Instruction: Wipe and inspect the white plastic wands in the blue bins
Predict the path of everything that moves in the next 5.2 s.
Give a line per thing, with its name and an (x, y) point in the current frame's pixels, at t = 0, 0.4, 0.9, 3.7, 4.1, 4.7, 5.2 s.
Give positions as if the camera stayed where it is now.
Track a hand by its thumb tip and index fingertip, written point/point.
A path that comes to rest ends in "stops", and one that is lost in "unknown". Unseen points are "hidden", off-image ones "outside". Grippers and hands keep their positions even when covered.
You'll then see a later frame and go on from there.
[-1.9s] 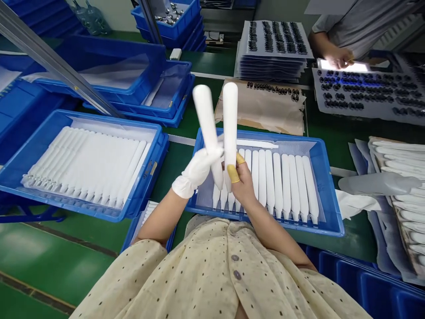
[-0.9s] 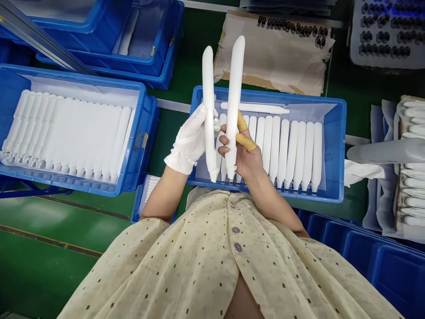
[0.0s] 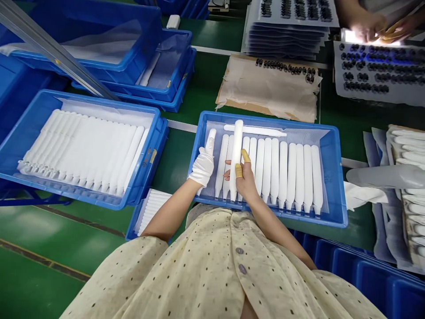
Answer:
white plastic wand: (207, 159) (204, 163) (202, 162) (203, 178) stops
white plastic wand: (236, 159) (221, 166) (212, 165) (213, 184) stops
white plastic wand: (221, 166) (221, 166) (221, 166) (224, 124) (204, 111) (223, 136) (224, 139)
white plastic wand: (228, 167) (228, 167) (228, 167) (235, 122) (256, 114) (241, 137) (243, 140)
left hand: (213, 156)/(208, 145) (209, 152)/(217, 146) (217, 154)/(221, 145) (240, 122)/(245, 120) (212, 110)/(228, 111) (223, 125)/(233, 120) (224, 131)/(230, 125)
right hand: (235, 162)/(241, 148) (220, 167)/(224, 155) (222, 151)/(220, 150) (239, 144)/(221, 148) (243, 142)/(241, 128) (242, 145)/(232, 141) (244, 156)/(242, 134)

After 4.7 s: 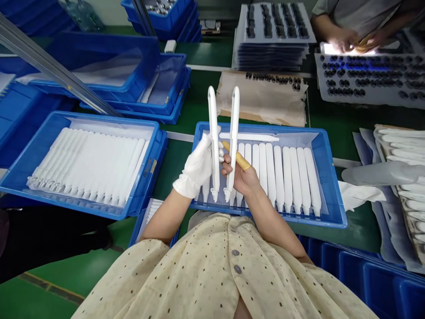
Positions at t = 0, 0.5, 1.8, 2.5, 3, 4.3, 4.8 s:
white plastic wand: (214, 144) (215, 146) (209, 148) (218, 170) (213, 171) (212, 180) (212, 180)
white plastic wand: (233, 144) (235, 146) (224, 150) (230, 173) (221, 171) (219, 188) (219, 188)
white plastic wand: (232, 183) (232, 183) (232, 183) (232, 183) (232, 183) (218, 140) (222, 170)
white plastic wand: (241, 152) (241, 152) (241, 152) (241, 152) (241, 152) (236, 142) (234, 168)
left hand: (214, 133)/(223, 128) (215, 139)/(220, 134) (203, 133)/(218, 133) (220, 168)/(219, 151) (214, 163)/(216, 156) (225, 121)/(227, 112) (219, 120)/(227, 118)
right hand: (233, 150)/(224, 147) (235, 160)/(232, 141) (219, 165)/(225, 146) (228, 175)/(233, 164) (220, 179)/(224, 163) (226, 197)/(218, 187) (234, 206)/(225, 198)

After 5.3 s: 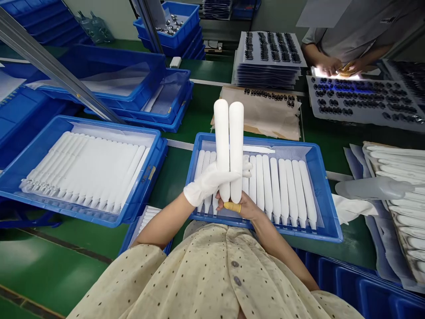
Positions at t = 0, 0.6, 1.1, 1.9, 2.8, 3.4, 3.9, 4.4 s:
white plastic wand: (222, 149) (212, 145) (204, 131) (214, 150) (209, 152) (212, 156) (222, 179) (226, 182)
white plastic wand: (236, 151) (224, 146) (240, 140) (236, 145) (229, 150) (228, 159) (238, 180) (234, 182)
left hand: (244, 173)/(248, 159) (226, 141)/(233, 134) (213, 137)/(222, 135) (213, 147)/(222, 143) (215, 154)/(232, 148) (214, 151)/(229, 148) (227, 173)/(224, 160) (225, 180)/(225, 168)
right hand: (225, 207)/(218, 201) (225, 186)/(209, 173) (232, 165)/(233, 145) (233, 158)/(235, 143) (224, 177)/(226, 156) (227, 173)/(227, 155) (237, 175)/(235, 172) (233, 184)/(237, 171)

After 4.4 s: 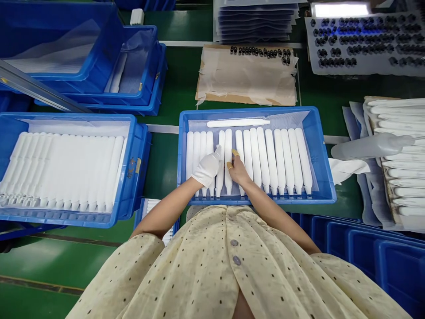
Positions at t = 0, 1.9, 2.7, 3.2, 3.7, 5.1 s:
white plastic wand: (240, 152) (205, 135) (212, 126) (204, 135) (210, 140) (214, 145)
white plastic wand: (248, 158) (218, 133) (227, 126) (237, 140) (233, 139) (240, 145)
right hand: (228, 163)/(232, 149) (221, 190)/(217, 182) (224, 171)/(222, 151) (236, 147)/(233, 143) (233, 144)/(232, 138) (239, 153)/(241, 140)

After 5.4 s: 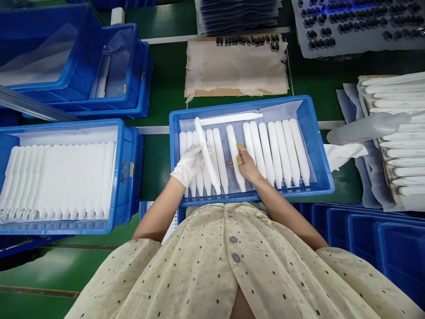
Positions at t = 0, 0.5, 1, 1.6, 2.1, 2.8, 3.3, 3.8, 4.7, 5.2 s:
white plastic wand: (207, 155) (223, 158) (229, 163) (228, 169) stops
white plastic wand: (236, 158) (236, 160) (235, 162) (240, 169) hidden hidden hidden hidden hidden hidden
white plastic wand: (250, 147) (250, 147) (250, 147) (281, 152) (277, 123) hidden hidden (213, 137) (223, 138) hidden
white plastic wand: (258, 152) (258, 152) (258, 152) (258, 152) (242, 121) (227, 149) (223, 128) (236, 137) (229, 135) (232, 135)
left hand: (204, 144)/(205, 142) (226, 153)/(222, 144) (236, 160)/(239, 148) (255, 143)/(248, 130) (235, 98)/(244, 90) (213, 82)/(220, 91) (233, 139)/(238, 133) (207, 121)/(218, 121) (214, 129)/(219, 136) (217, 131)/(224, 143)
right hand: (234, 156)/(236, 145) (225, 160)/(224, 147) (240, 161)/(234, 155) (243, 116)/(241, 124) (251, 176)/(234, 156) (237, 200)/(226, 191) (230, 167)/(227, 152) (237, 143)/(230, 138) (230, 148)/(228, 132) (227, 157)/(231, 139)

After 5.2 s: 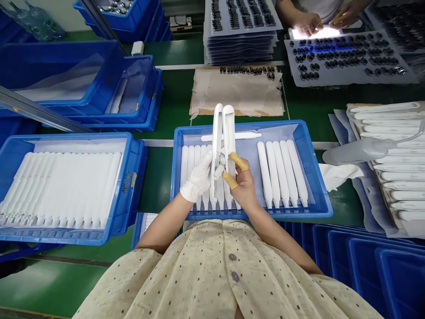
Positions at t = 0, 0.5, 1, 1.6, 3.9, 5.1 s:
white plastic wand: (215, 152) (186, 120) (191, 128) (205, 164) hidden hidden
white plastic wand: (230, 152) (229, 160) (230, 167) (243, 174) hidden hidden
white plastic wand: (264, 175) (264, 175) (264, 175) (264, 175) (230, 136) (209, 141)
white plastic wand: (273, 175) (273, 175) (273, 175) (273, 175) (247, 137) (237, 145)
left hand: (216, 149)/(222, 159) (209, 132)/(218, 128) (212, 137)/(201, 149) (202, 140)/(212, 137) (247, 145)/(251, 143) (222, 146)/(228, 142)
right hand: (225, 173)/(229, 156) (235, 180)/(232, 169) (244, 182)/(237, 175) (245, 174)/(245, 163) (234, 193)/(228, 178) (239, 164)/(241, 148)

